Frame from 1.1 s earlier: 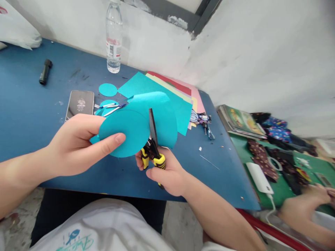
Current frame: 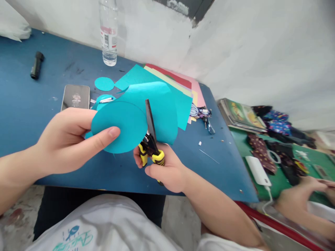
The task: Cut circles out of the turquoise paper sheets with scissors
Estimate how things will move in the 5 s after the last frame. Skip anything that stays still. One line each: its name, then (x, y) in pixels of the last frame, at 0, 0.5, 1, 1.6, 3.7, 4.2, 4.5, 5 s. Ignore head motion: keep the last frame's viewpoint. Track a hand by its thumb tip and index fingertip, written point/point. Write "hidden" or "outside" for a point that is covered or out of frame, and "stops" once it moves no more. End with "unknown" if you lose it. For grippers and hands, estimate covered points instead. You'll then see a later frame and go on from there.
turquoise paper sheet with drawn circle: (134, 119) (133, 119) (133, 119) (133, 119) (128, 121) (126, 121) (127, 121) (131, 115)
left hand: (122, 132)/(96, 150) (120, 131)/(96, 149) (118, 132)/(97, 149) (118, 130)/(97, 148) (115, 132)/(92, 150) (112, 129)/(88, 144) (107, 127)/(89, 143) (114, 125)/(98, 145)
right hand: (145, 174)/(139, 160) (145, 174)/(140, 160) (146, 175)/(141, 161) (145, 176)/(141, 161) (146, 176)/(142, 164) (145, 177)/(143, 166) stops

